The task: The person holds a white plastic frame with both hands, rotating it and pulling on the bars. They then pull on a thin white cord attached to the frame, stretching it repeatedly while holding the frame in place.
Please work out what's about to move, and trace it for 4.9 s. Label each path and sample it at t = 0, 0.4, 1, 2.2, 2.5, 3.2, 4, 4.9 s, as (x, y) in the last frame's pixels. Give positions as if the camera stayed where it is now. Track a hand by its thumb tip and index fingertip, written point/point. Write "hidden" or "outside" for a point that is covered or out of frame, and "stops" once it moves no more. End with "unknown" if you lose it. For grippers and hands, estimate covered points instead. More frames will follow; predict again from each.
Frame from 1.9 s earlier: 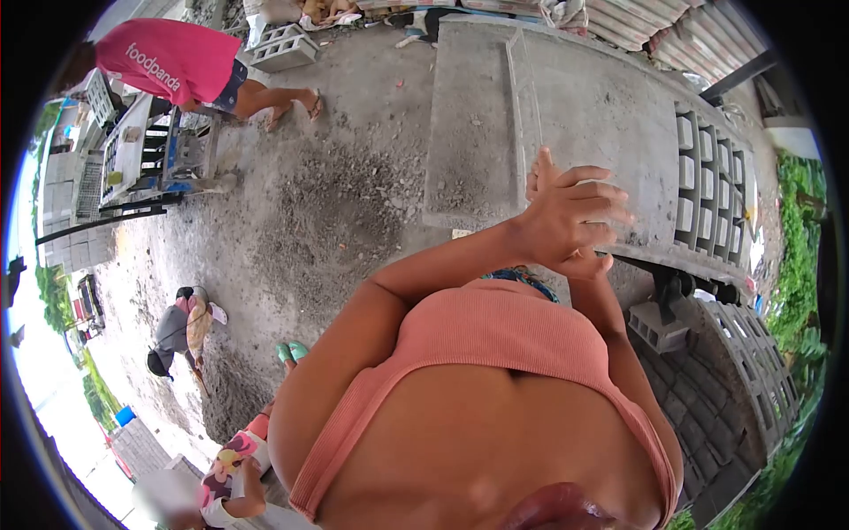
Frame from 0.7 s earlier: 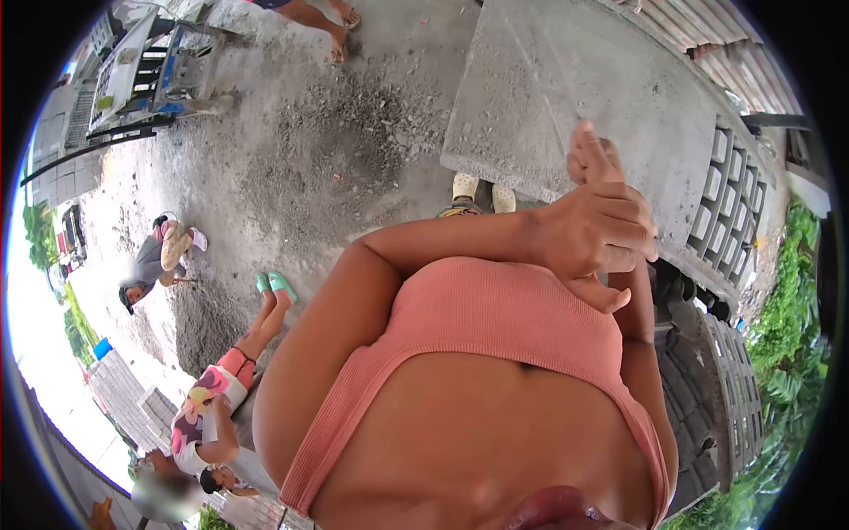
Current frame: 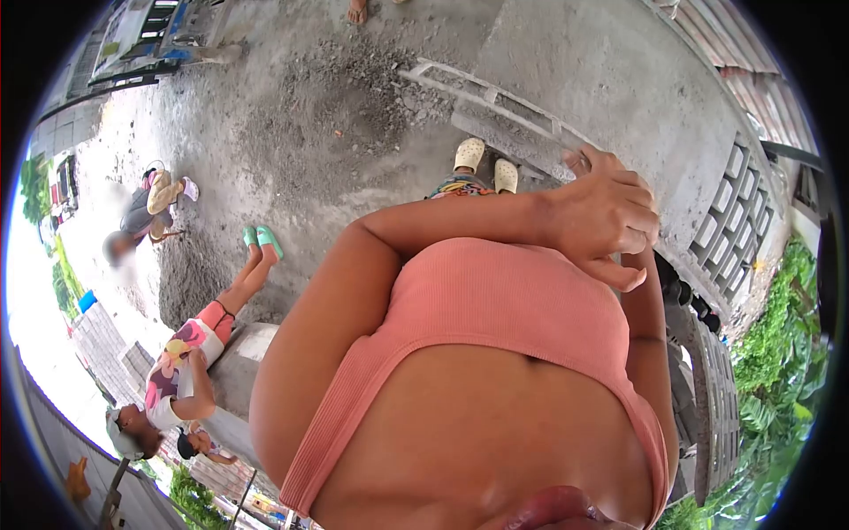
white ladder-shaped frame: (511, 113) (535, 113) (545, 155) (542, 164) (530, 153) (571, 111) (533, 162) (546, 154)
left hand: (635, 278)/(629, 244) (633, 264)/(622, 241) (604, 173)/(594, 170) (631, 246)/(635, 223) (630, 270)/(633, 238) (630, 257)/(622, 230) (634, 254)/(629, 227) (519, 101)/(504, 110)
right hand: (579, 160)/(588, 161) (600, 164)/(600, 167) (611, 174)/(616, 181) (601, 188)/(595, 161) (599, 186)/(593, 166) (608, 182)/(603, 162) (601, 184)/(592, 167) (595, 166)/(604, 176)

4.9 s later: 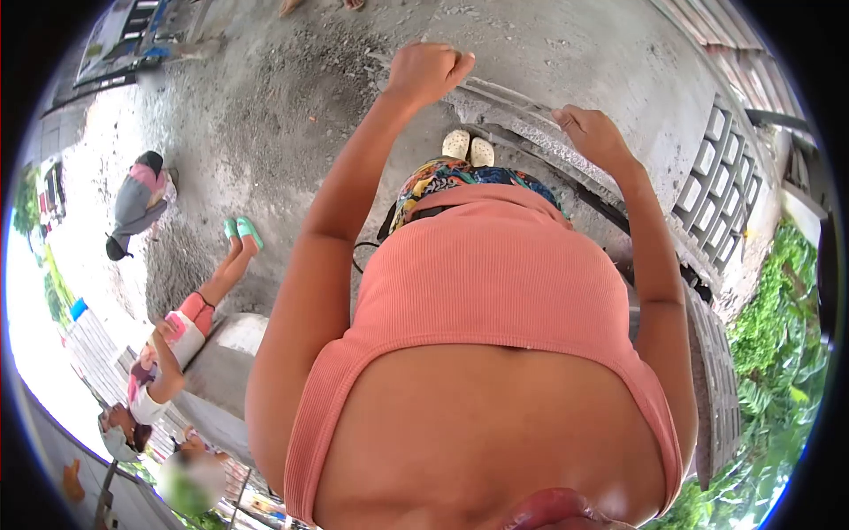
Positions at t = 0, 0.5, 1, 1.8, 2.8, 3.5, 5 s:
white ladder-shaped frame: (501, 106) (518, 101) (561, 123) (561, 112) (610, 154) (564, 117) outside
left hand: (468, 53)/(456, 67) (461, 45)/(431, 63) (511, 53)/(477, 67) (501, 52)/(470, 75) (547, 103)/(547, 82) (512, 32)/(479, 57) (497, 7)/(468, 14)
right hand: (556, 115)/(568, 127) (629, 116)/(608, 127) (653, 157)/(635, 172) (670, 168)/(651, 152) (705, 199)/(694, 205) (667, 180)/(660, 185) (482, 37)/(474, 61)

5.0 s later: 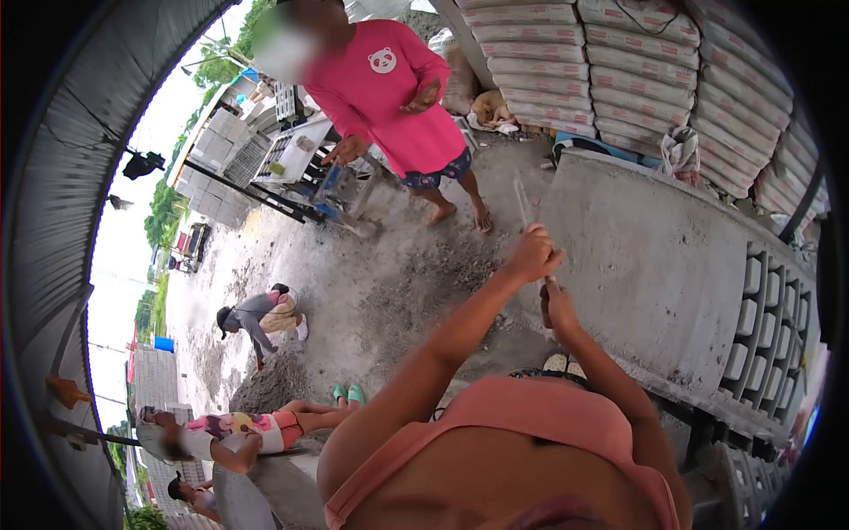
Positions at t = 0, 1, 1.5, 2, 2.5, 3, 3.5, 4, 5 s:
white ladder-shaped frame: (535, 238) (636, 226) (522, 239) (602, 247) (513, 247) (633, 261) (496, 268) (523, 258) (591, 264)
left hand: (559, 253)/(542, 261) (629, 271)/(638, 260) (546, 270)/(549, 252) (590, 297)/(602, 284) (543, 300)/(553, 284) (620, 315)/(632, 297) (552, 288)/(557, 280) (569, 306)/(574, 300) (618, 327)/(621, 326)
right hand: (549, 279)/(543, 297) (630, 268)/(624, 263) (549, 269)/(538, 268) (595, 289)/(590, 283) (546, 299)/(540, 292) (618, 303)/(619, 291) (527, 303)/(528, 290) (546, 313)/(543, 305) (587, 327)/(590, 317)

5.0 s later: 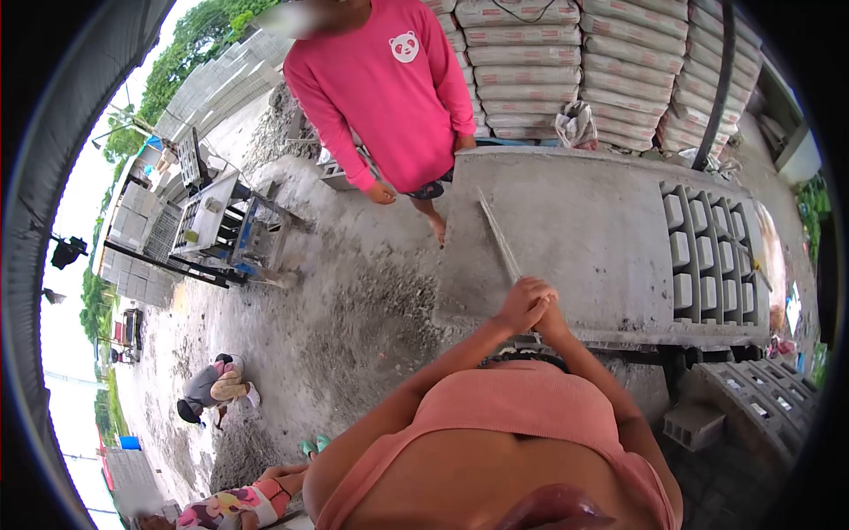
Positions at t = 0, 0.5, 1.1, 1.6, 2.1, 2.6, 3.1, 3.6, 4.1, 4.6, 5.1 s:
white ladder-shaped frame: (505, 249) (501, 248) (498, 248) (498, 245) (497, 245) (502, 252) (487, 235) (493, 215) (501, 226) (513, 222) (513, 226)
left hand: (549, 298)/(553, 297) (541, 300)/(546, 301) (539, 302)/(543, 302) (537, 303)/(543, 300) (534, 301)/(543, 300) (542, 299)/(548, 295) (540, 295)/(546, 290) (538, 283)/(546, 275) (539, 286)/(556, 276) (546, 274)/(563, 265) (540, 269)/(557, 265)
right hand: (521, 310)/(520, 300) (509, 317)/(514, 296) (509, 310)/(512, 299) (517, 311)/(518, 306) (517, 311)/(519, 304) (523, 309)/(523, 301) (526, 297)/(524, 287) (528, 275)/(530, 263) (539, 273)/(540, 267) (541, 265)/(540, 259) (540, 269)/(535, 272)

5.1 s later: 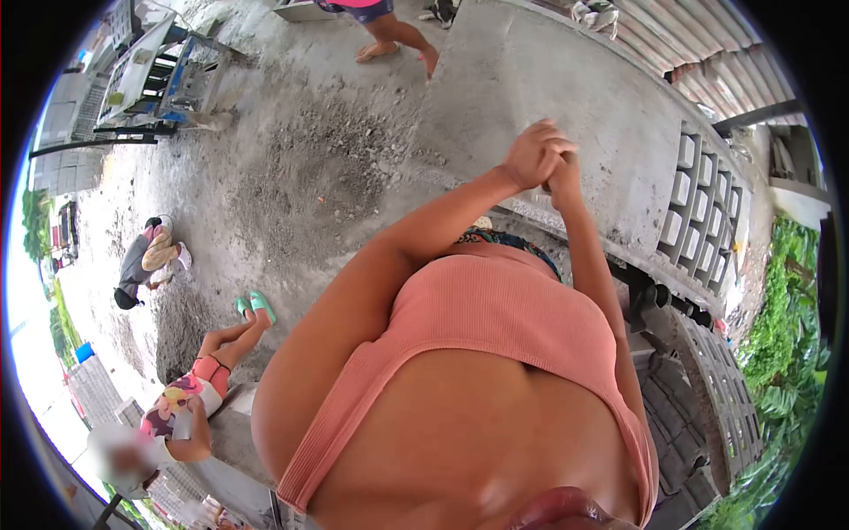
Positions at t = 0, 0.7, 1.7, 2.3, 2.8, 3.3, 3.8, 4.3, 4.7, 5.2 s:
white ladder-shaped frame: (533, 86) (528, 107) (464, 87) (577, 105) (399, 129) (455, 185) (473, 181) (476, 188) (467, 177) (456, 174)
left hand: (561, 147)/(573, 149) (568, 168)/(575, 159) (544, 200)/(556, 178) (510, 192)/(518, 176) (494, 209)/(497, 202) (408, 170)/(410, 179) (403, 143)/(401, 156) (410, 149)/(402, 169) (397, 127)/(389, 151) (392, 115)/(385, 141)
right hand: (550, 144)/(541, 145) (544, 160)/(538, 159) (483, 116)/(481, 131) (571, 153)/(573, 146) (471, 163)/(455, 147) (516, 222)/(510, 207) (518, 219)/(511, 201) (526, 225)/(518, 212) (528, 213)/(517, 196) (518, 191)/(509, 179)

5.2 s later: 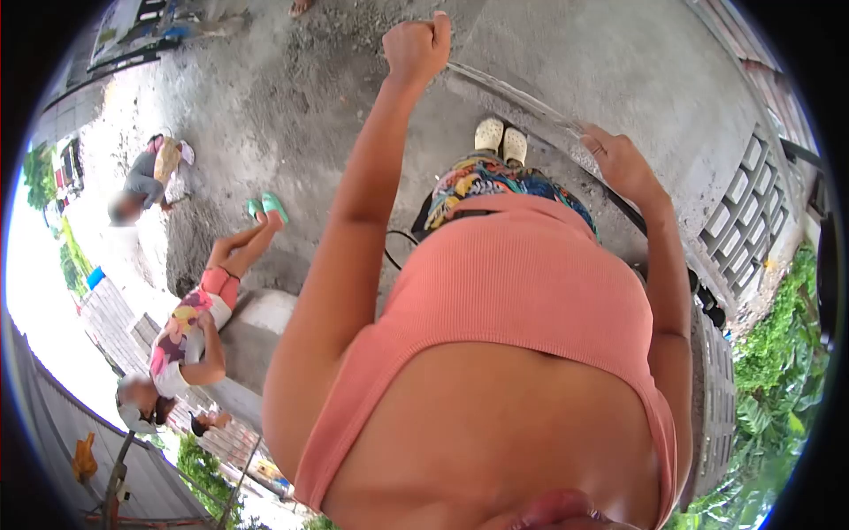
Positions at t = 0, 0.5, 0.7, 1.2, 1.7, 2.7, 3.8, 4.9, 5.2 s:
white ladder-shaped frame: (515, 102) (519, 112) (526, 122) (543, 139) (562, 168) (500, 122) (497, 130) (507, 136) (433, 101)
left hand: (442, 21)/(428, 49) (454, 33)/(437, 63) (461, 75)/(436, 98) (501, 155)/(489, 168) (520, 183)/(511, 198) (471, 157)/(467, 175) (459, 162)/(457, 180) (468, 162)/(462, 175) (393, 132)/(389, 147)
right hand: (585, 141)/(576, 122) (581, 150)/(577, 138) (567, 166)/(588, 174) (582, 161)/(617, 165) (605, 183)/(639, 173) (539, 122)/(576, 101) (533, 132)/(571, 109) (545, 146)/(584, 125) (466, 97)/(498, 69)

